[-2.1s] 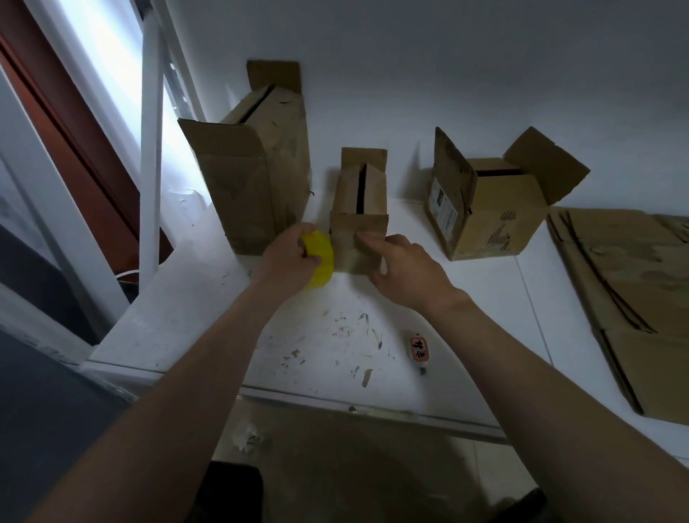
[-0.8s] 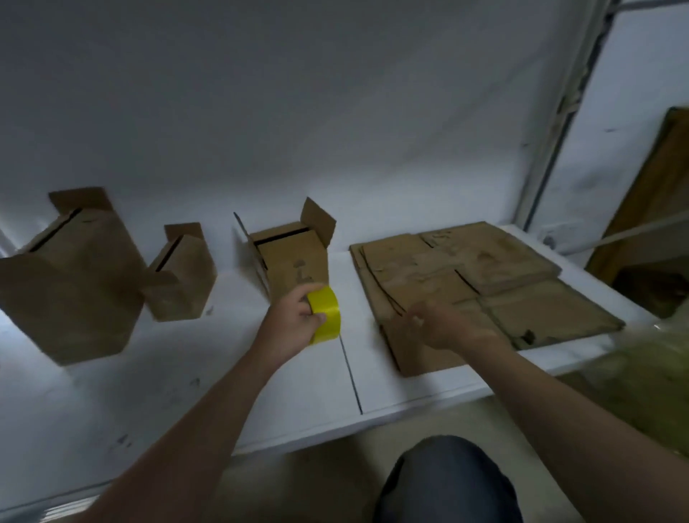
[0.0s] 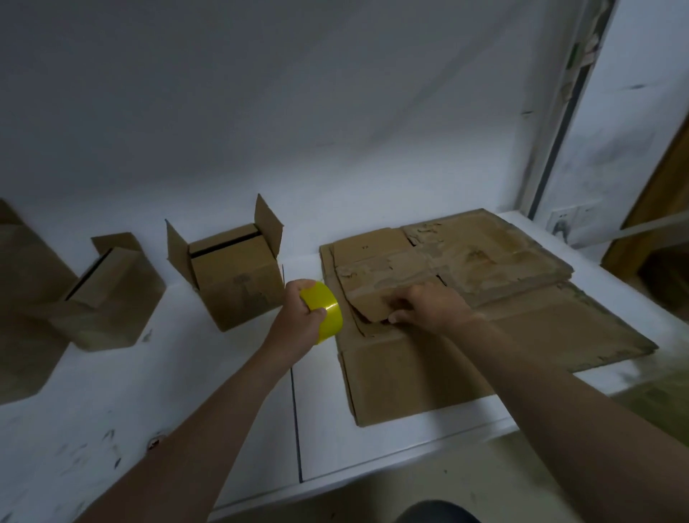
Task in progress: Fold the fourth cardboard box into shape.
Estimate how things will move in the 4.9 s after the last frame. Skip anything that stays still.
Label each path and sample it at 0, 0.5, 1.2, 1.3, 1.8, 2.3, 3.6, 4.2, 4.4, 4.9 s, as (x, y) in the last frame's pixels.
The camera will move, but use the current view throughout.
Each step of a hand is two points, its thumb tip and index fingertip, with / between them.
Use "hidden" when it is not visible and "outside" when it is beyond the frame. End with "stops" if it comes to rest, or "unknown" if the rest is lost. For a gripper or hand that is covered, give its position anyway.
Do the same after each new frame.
yellow tape roll: (323, 311) (296, 349) (243, 382) (246, 383) (251, 376) (256, 378) (271, 354) (237, 358) (256, 363) (256, 363)
left hand: (321, 308)/(313, 282) (290, 307)/(301, 305) (214, 350)/(212, 342) (218, 348)/(220, 341) (214, 340)/(212, 336) (232, 338)/(231, 338) (272, 347)/(259, 330) (303, 350)/(296, 336) (379, 324)/(371, 300) (384, 275)/(383, 278)
right hand: (388, 316)/(388, 296) (298, 314)/(297, 299) (230, 340)/(230, 349) (230, 340)/(230, 348) (233, 329)/(230, 339) (241, 329)/(236, 338) (274, 341)/(286, 345) (390, 326)/(388, 321) (417, 328)/(416, 319) (445, 315)/(448, 307)

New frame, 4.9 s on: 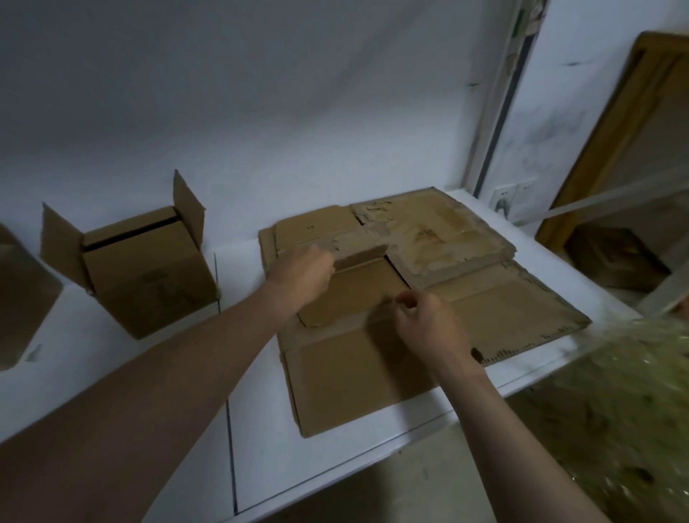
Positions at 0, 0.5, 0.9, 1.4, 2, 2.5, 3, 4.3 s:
worn cardboard box with torn flaps: (388, 248) (375, 221) (312, 241) (254, 275) (317, 247) (324, 270) (315, 273) (314, 263)
left hand: (329, 263)/(329, 266) (278, 205)/(268, 232) (144, 202)/(148, 238) (50, 208)/(67, 229) (103, 215)/(92, 110) (131, 215)/(138, 234) (122, 223)/(127, 242) (151, 259)/(158, 267)
right hand: (395, 304)/(399, 294) (365, 274)/(414, 267) (370, 281)/(446, 219) (363, 231)/(346, 188) (451, 199)/(433, 201) (482, 226)/(479, 201) (401, 269)/(411, 235) (346, 298)/(391, 256)

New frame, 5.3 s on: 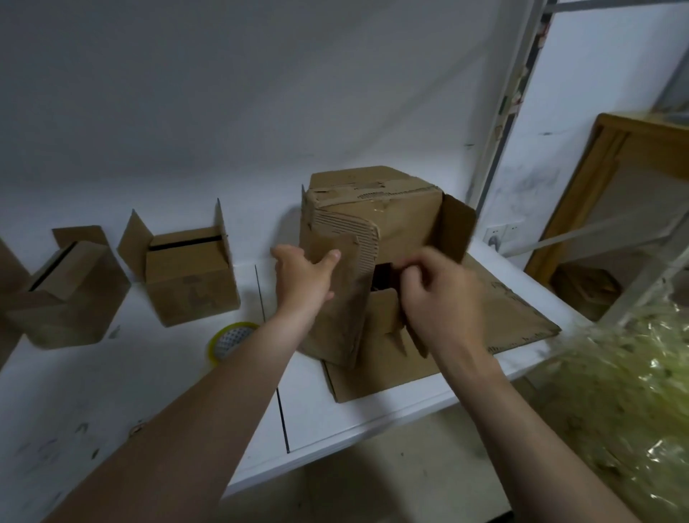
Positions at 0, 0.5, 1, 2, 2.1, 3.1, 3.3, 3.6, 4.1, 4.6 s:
worn cardboard box with torn flaps: (377, 259) (396, 268) (380, 258) (357, 196) (329, 194) outside outside outside outside outside
left hand: (334, 249)/(301, 248) (378, 280)/(331, 238) (340, 243)/(301, 224) (305, 213)/(282, 199) (269, 210)/(248, 197) outside outside outside outside outside
right hand: (410, 265)/(392, 261) (499, 268)/(522, 271) (441, 243)/(425, 252) (374, 231)/(406, 206) (354, 243)/(381, 213) outside outside outside outside outside

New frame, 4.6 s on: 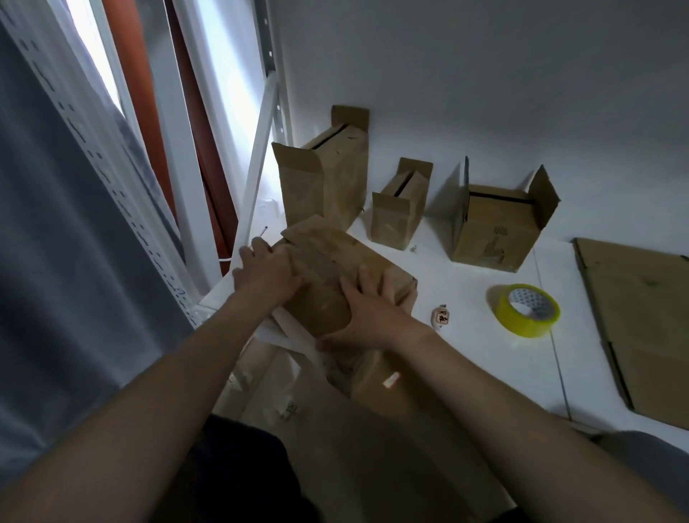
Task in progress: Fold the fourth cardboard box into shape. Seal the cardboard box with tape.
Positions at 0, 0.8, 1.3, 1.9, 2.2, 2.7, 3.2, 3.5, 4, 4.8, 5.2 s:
yellow tape roll: (527, 310) (527, 310) (562, 311) (458, 242) (430, 250) (435, 253) (437, 249) (447, 254) (440, 259) (423, 262) (413, 259)
worn cardboard box with torn flaps: (339, 297) (407, 303) (404, 303) (409, 316) stops
left hand: (312, 270)/(277, 250) (379, 283)/(357, 255) (448, 290)/(425, 267) (436, 219)/(423, 209) (436, 246)/(422, 218) (446, 258)/(429, 223) (425, 235)/(414, 222) (431, 252)/(424, 239) (402, 238)/(410, 241) (387, 248)/(393, 250) (351, 234)/(358, 213)
right hand: (315, 342)/(341, 273) (441, 345)/(438, 284) (563, 336)/(556, 314) (451, 244)/(464, 254) (429, 259)/(434, 256) (436, 278)/(444, 271) (445, 263)/(445, 249) (443, 261)/(444, 258) (458, 252)/(466, 254) (443, 266)/(435, 228) (430, 269)/(401, 239)

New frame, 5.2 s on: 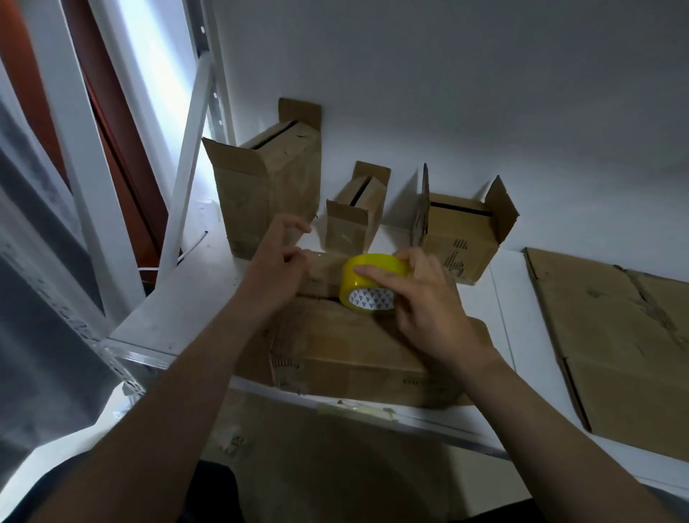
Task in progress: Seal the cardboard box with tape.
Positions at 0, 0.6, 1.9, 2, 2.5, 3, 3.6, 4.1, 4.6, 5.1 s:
yellow tape roll: (374, 284) (309, 280) (288, 279) (279, 275) (305, 275) (339, 279) (385, 288) (391, 285) (451, 300) (407, 285)
worn cardboard box with torn flaps: (361, 338) (361, 338) (367, 337) (364, 337) (374, 342) (379, 342) (383, 345) (387, 339) (380, 335) (348, 327)
left hand: (302, 253)/(310, 230) (239, 277)/(246, 278) (273, 281)/(275, 270) (305, 284)/(299, 257) (323, 311)/(312, 280) (320, 309)/(321, 309) (341, 318)/(315, 269) (361, 328)/(327, 277) (355, 329)/(321, 279) (377, 330)/(337, 276)
right hand: (393, 295)/(361, 261) (346, 287)/(316, 243) (345, 290)/(313, 244) (349, 288)/(317, 246) (343, 287)/(332, 244) (359, 286)/(329, 245) (399, 304)/(387, 256) (400, 292)/(379, 259) (453, 305)/(461, 268) (409, 295)/(415, 256)

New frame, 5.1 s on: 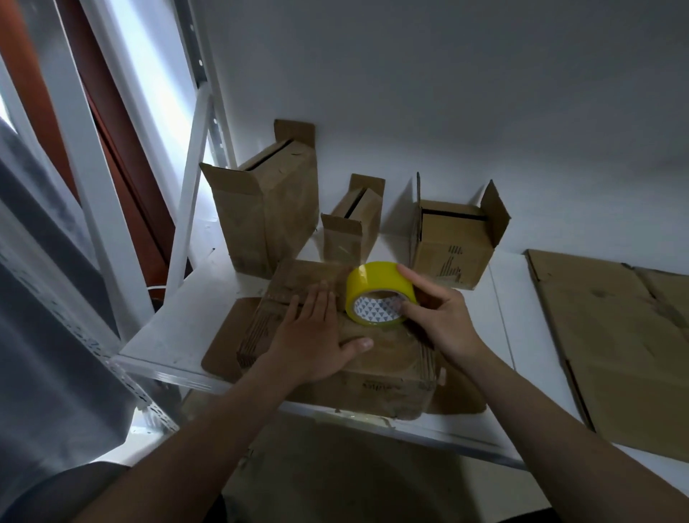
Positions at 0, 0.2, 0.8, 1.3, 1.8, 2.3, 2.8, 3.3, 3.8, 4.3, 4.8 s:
yellow tape roll: (380, 293) (391, 294) (412, 299) (474, 314) (467, 333) (464, 338) (429, 492) stops
worn cardboard box with torn flaps: (344, 336) (344, 337) (345, 335) (348, 334) (349, 333) (350, 329) (340, 345) (339, 377) (347, 393) (370, 394) (384, 361)
left hand: (369, 338)/(330, 287) (366, 335)/(330, 286) (402, 336)/(369, 286) (400, 336)/(368, 288) (400, 336)/(369, 287) (457, 369)/(427, 306) (387, 410)/(402, 339) (355, 471)/(357, 378) (347, 506)/(368, 425) outside/(341, 422) (336, 401)/(347, 361)
right hand: (396, 302)/(400, 264) (410, 299)/(396, 265) (434, 304)/(419, 270) (483, 311)/(450, 296) (479, 337)/(451, 315) (477, 344)/(451, 312) (428, 322)/(416, 306) (412, 377)/(400, 343) (420, 412)/(414, 366) (448, 446)/(447, 395) (420, 404)/(435, 355)

